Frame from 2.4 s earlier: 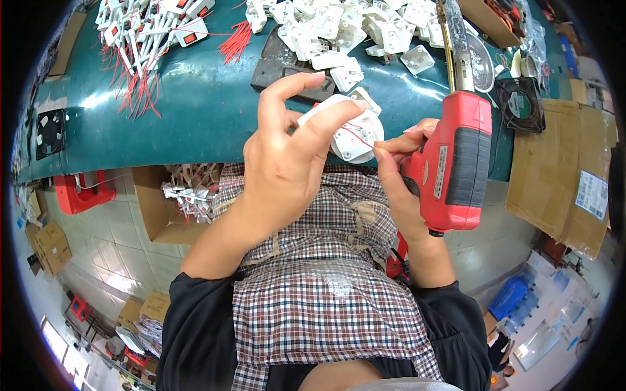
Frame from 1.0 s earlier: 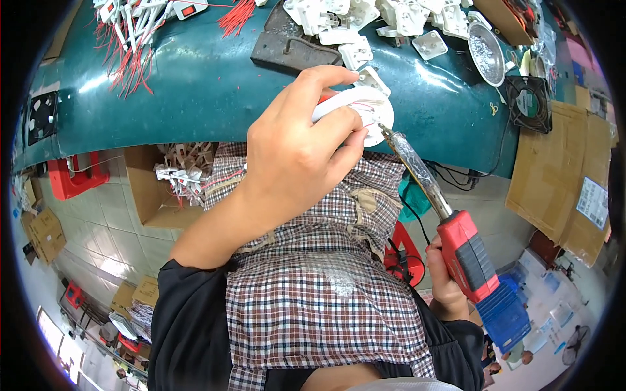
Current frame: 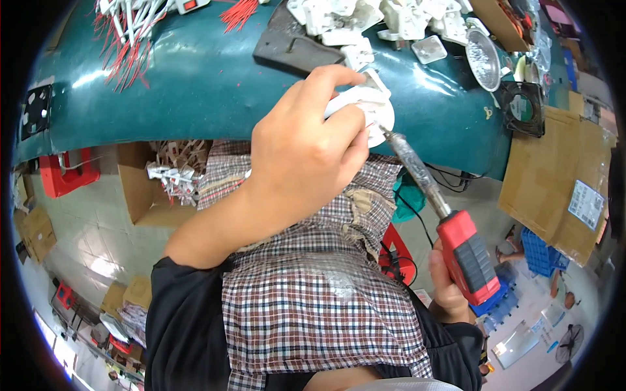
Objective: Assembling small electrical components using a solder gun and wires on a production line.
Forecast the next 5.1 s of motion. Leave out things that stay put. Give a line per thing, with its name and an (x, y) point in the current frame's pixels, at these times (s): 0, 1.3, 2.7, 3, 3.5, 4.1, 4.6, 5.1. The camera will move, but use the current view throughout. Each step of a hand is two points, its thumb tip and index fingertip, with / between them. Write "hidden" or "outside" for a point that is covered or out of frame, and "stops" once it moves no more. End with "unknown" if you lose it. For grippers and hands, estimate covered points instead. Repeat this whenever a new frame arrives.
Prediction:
red soldering gun: (462, 242) (454, 237) (456, 235) (456, 234) (524, 184) (439, 34) (451, 65) (491, 114)
white plug plate: (428, 50) (428, 50) (428, 50) (428, 50) (428, 50) (428, 66) (427, 77) (420, 123)
right hand: (423, 252)/(434, 244) (421, 246)/(432, 239) (423, 246)/(431, 240) (422, 248)/(431, 241) (480, 180)/(492, 168) (432, 59)/(452, 39) (436, 85)/(463, 72) (425, 117)/(453, 102)

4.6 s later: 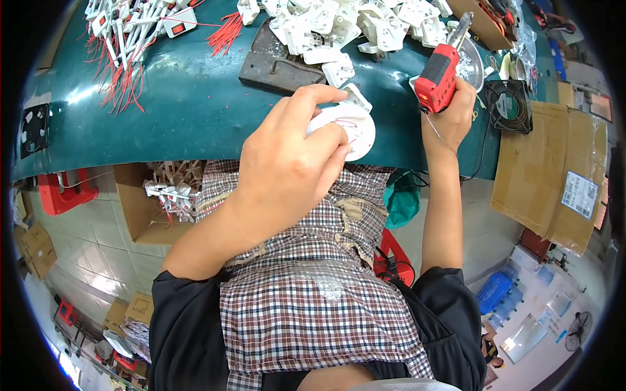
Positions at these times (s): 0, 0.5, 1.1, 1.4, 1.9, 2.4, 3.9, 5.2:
red soldering gun: (438, 71) (479, 119) (393, 108) (376, 106) (438, 146) (488, 140) (459, 137) (438, 230)
white switch housing with red wires: (330, 117) (331, 109) (129, 193) hidden hidden hidden hidden hidden
white switch housing with red wires: hidden hidden hidden hidden (132, 21) (265, 19) (313, 145) (319, 139)
white plug plate: (356, 135) (367, 130) (142, 189) hidden hidden hidden hidden hidden
white plug plate: (415, 85) (406, 132) (351, 132) (334, 131) (352, 134) stops
left hand: (338, 148)/(337, 142) (343, 139)/(342, 132) (129, 183)/(120, 184) (136, 72)/(131, 74) (135, 19)/(119, 35) (234, 67)/(233, 5) (343, 157)/(326, 134) (334, 134)/(322, 132)
right hand: (424, 92)/(451, 77) (413, 125)/(440, 108) (362, 131)/(401, 106) (352, 125)/(391, 107) (401, 153)/(431, 140) (410, 145)/(444, 119) (358, 158)/(372, 140) (395, 248)/(403, 237)

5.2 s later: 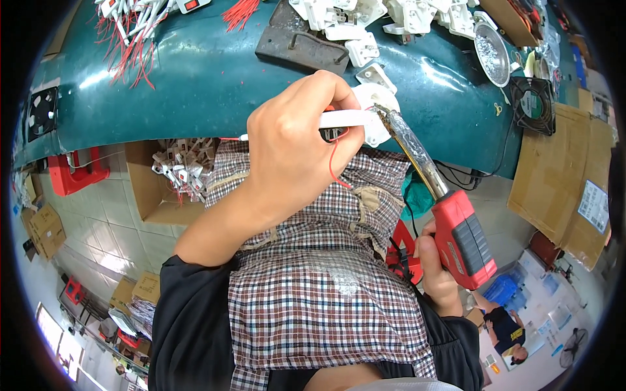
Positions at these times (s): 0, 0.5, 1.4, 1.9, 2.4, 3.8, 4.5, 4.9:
red soldering gun: (458, 226) (457, 229) (469, 236) (498, 178) (506, 206) (506, 203) (473, 236) (471, 234)
white switch housing with red wires: (341, 119) (340, 112) (342, 111) (343, 111) (347, 120) (343, 100) (349, 97) (350, 97)
left hand: (357, 115)/(345, 111) (358, 115)/(344, 106) (357, 112)/(343, 106) (357, 115)/(342, 106) (357, 118)/(346, 104) (359, 129)/(358, 123) stops
right hand: (412, 241)/(421, 230) (413, 242)/(421, 231) (422, 247)/(430, 237) (360, 202)/(426, 142) (367, 198)/(438, 155) (450, 214)/(465, 180) (430, 251)/(439, 238) (436, 246)/(446, 236)

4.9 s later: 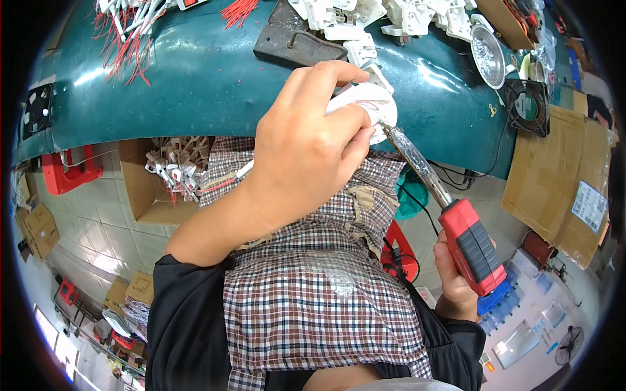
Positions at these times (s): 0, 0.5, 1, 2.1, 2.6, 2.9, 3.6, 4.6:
red soldering gun: (466, 234) (477, 240) (470, 235) (520, 215) (518, 181) (511, 229) (467, 231) (474, 30)
right hand: (431, 246)/(441, 235) (440, 248)/(454, 235) (438, 245)/(450, 234) (478, 217)/(486, 204) (466, 184)/(479, 160) (467, 238)/(476, 214) (434, 243)/(443, 235) (422, 45)/(468, 37)

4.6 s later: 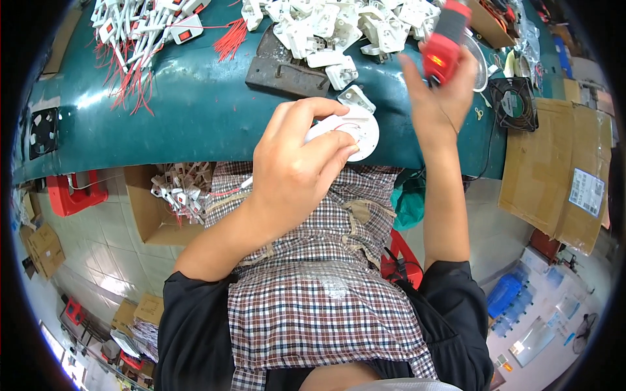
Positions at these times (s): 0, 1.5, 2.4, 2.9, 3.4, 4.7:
red soldering gun: (448, 37) (466, 119) (404, 109) (431, 101) (461, 130) (460, 128)
white switch housing with red wires: (329, 126) (297, 119) (335, 123) hidden hidden hidden
white switch housing with red wires: hidden hidden hidden hidden (146, 27) (350, 123)
white plug plate: (358, 135) (342, 133) hidden hidden hidden hidden
white plug plate: hidden (394, 132) (364, 134) (358, 130) (360, 140) (360, 140)
left hand: (345, 150)/(346, 140) (324, 160)/(326, 132) (339, 163)/(352, 144) (345, 156)/(349, 137) (159, 21)/(140, 33) (329, 160)/(350, 112)
right hand: (399, 60)/(443, 46) (391, 149)/(423, 109) (373, 143)/(380, 101) (371, 133)/(404, 98) (396, 149)/(428, 121) (368, 142)/(427, 107)

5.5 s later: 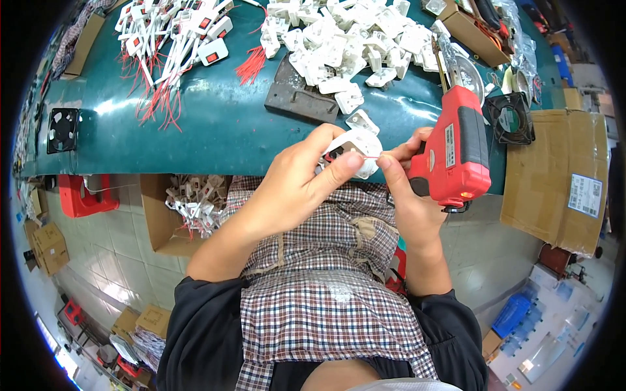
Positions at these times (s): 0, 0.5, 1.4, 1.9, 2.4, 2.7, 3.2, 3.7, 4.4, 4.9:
red soldering gun: (457, 137) (446, 144) (470, 239) (444, 241) (443, 242) (443, 242) (451, 244) (445, 242) (470, 214) (456, 208)
white switch housing with red wires: (344, 146) (322, 170) (336, 166) (340, 165) (342, 165) (340, 165) (338, 166) (339, 165) (337, 165) (338, 159)
left hand: (366, 170)/(348, 148) (352, 174)/(342, 149) (345, 157)/(339, 151) (348, 156)/(343, 150) (349, 156)/(344, 149) (350, 157)/(345, 149) (351, 158)/(345, 150) (350, 158)/(345, 150) (350, 159)/(343, 150) (345, 168)/(346, 143)
right hand: (378, 164)/(410, 134) (370, 173)/(400, 140) (418, 258)/(433, 236) (407, 254)/(417, 244) (406, 252)/(415, 244) (406, 254)/(417, 244) (410, 256)/(419, 244) (409, 253)/(416, 246) (379, 242)/(424, 195) (365, 217)/(400, 181)

